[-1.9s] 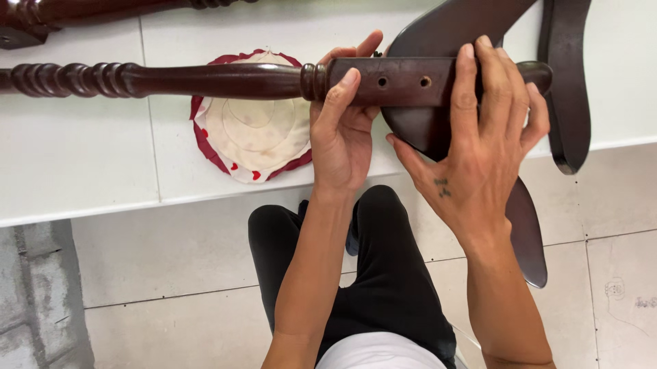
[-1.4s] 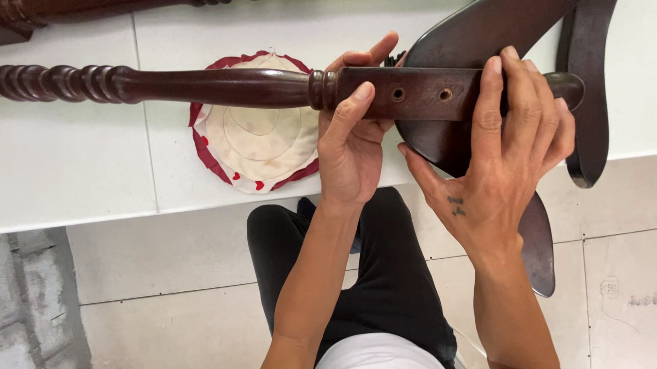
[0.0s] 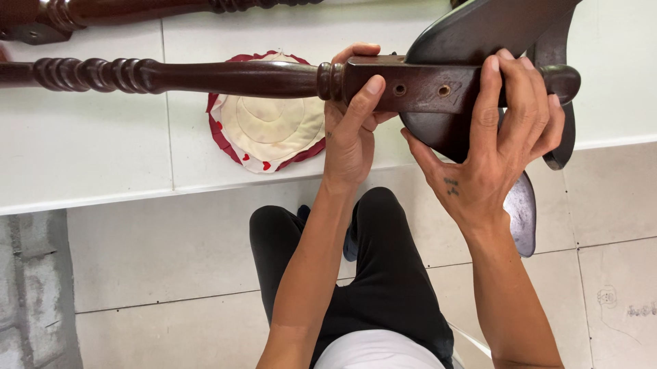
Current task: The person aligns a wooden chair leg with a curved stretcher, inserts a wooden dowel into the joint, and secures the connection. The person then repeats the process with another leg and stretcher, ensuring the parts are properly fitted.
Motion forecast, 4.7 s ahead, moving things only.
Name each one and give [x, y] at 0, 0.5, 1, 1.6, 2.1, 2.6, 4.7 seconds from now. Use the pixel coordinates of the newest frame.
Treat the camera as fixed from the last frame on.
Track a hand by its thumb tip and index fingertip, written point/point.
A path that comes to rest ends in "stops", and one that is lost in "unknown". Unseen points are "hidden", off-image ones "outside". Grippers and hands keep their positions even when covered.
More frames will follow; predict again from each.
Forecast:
turned wooden post with two curved legs attached: [313, 80] [314, 80] [308, 76] [297, 71] [279, 67] [273, 56] hidden
left hand: [374, 87]/[371, 55] [376, 87]/[378, 52] [373, 73]/[391, 77] [359, 70]/[355, 60] [355, 72]/[372, 61] [185, 93]/[157, 41] unknown
right hand: [402, 133]/[491, 67] [402, 134]/[490, 67] [407, 135]/[481, 57] [412, 127]/[466, 41] [425, 113]/[450, 40] [442, 101]/[466, 26] unknown

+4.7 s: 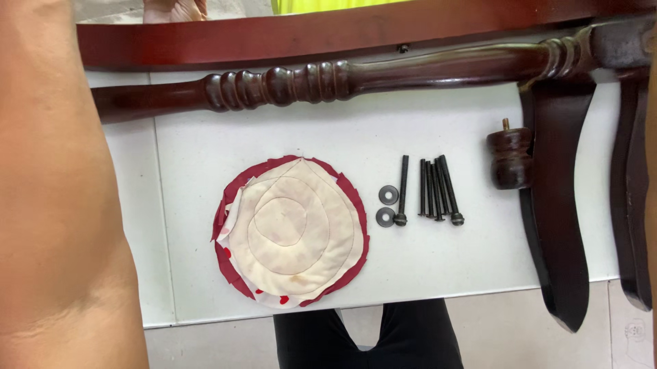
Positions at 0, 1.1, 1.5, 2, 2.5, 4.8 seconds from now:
turned wooden post with slotted end: [318, 82] [318, 82] [318, 82] [318, 82] [318, 82] [371, 93]

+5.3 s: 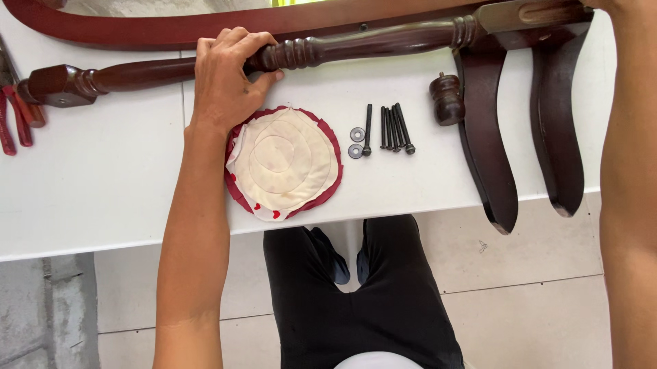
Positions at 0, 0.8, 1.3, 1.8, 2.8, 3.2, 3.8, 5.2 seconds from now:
turned wooden post with slotted end: [306, 51] [287, 57] [285, 53] [281, 55] [271, 57] stops
curved wooden leg: [485, 138] [485, 138] [483, 147] [487, 148] [518, 192] [562, 159] [609, 133] hidden
left hand: [281, 77]/[272, 45] [325, 65]/[325, 26] [373, 62]/[382, 16] [365, 61]/[377, 25] [357, 62]/[368, 27] [351, 68]/[361, 34] [349, 70]/[360, 28] [359, 73]/[360, 37]

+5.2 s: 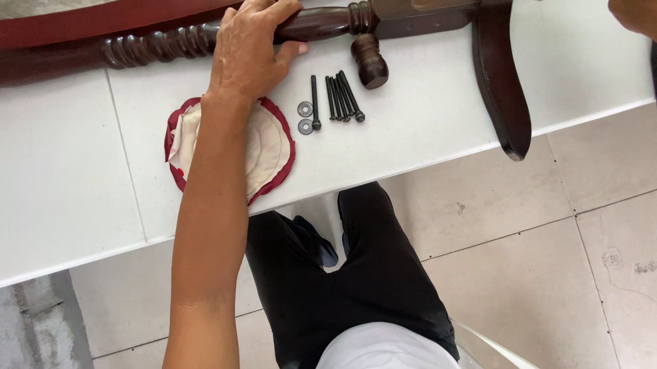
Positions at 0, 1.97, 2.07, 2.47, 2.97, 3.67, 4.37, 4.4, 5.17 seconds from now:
turned wooden post with slotted end: [200, 40] [197, 44] [198, 47] [189, 43] [184, 44] stops
left hand: [305, 46]/[298, 6] [338, 56]/[324, 9] [337, 54]/[323, 16] [329, 50]/[315, 21] [329, 52]/[324, 8] [329, 49]/[323, 5] [325, 44]/outside [326, 44]/[322, 0] [331, 43]/outside

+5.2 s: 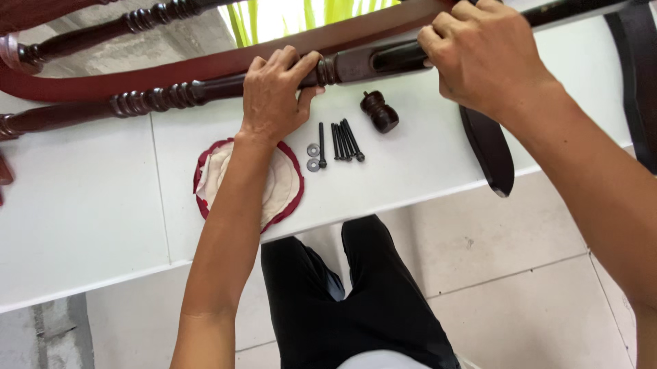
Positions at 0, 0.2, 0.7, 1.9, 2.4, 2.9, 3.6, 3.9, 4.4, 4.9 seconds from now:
turned wooden post with slotted end: [195, 93] [195, 94] [194, 94] [188, 95] [185, 98] [181, 97] [176, 95] [172, 92] [169, 91] [158, 79]
curved wooden leg: [513, 25] [512, 25] [506, 17] [507, 21] [500, 23] [515, 33] [520, 87] [511, 99] [491, 109] [468, 83]
left hand: [322, 90]/[317, 55] [323, 92]/[316, 57] [337, 90]/[321, 51] [368, 91]/[342, 50] [365, 88]/[340, 49] [362, 88]/[337, 49] [351, 81]/[331, 31] [347, 79]/[316, 28] [359, 76]/[311, 24] [346, 49]/[292, 6]
right hand: [444, 49]/[451, 50] [443, 50]/[450, 52] [432, 48]/[439, 47] [437, 50]/[430, 47] [408, 101]/[404, 99] [446, 78]/[463, 64] [446, 60]/[434, 59] [442, 72]/[428, 71] [440, 83]/[434, 48] [446, 62]/[427, 56]

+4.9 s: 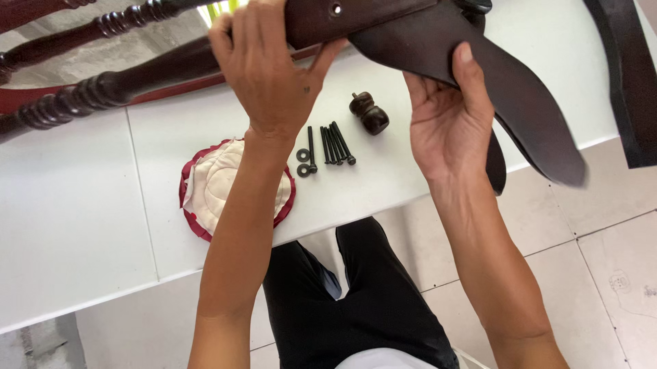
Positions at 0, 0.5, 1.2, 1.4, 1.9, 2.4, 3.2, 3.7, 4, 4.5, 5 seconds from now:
turned wooden post with slotted end: [139, 82] [133, 79] [134, 101] [138, 101] [122, 104] [144, 108] [141, 105] stops
curved wooden leg: [488, 77] [485, 39] outside outside outside outside outside hidden hidden hidden hidden
curved wooden leg: [495, 164] [495, 164] hidden hidden hidden hidden [476, 107] [489, 113] [497, 112] [519, 113] [546, 113]
left hand: [349, 40]/outside [344, 31]/outside [350, 46]/[299, 19] [346, 52]/[304, 21] [320, 108]/[327, 89] [299, 52]/[331, 11] [296, 46]/[322, 7] [291, 41]/[317, 6] [288, 41]/[315, 5] [288, 38]/[315, 6] [292, 42]/[316, 9]
right hand: [465, 54]/[440, 46] [473, 27]/[427, 15] outside outside outside outside [444, 61]/[482, 57] [434, 92]/[471, 36] [441, 79]/[454, 37] [490, 91]/[485, 29] [486, 86]/[479, 32]

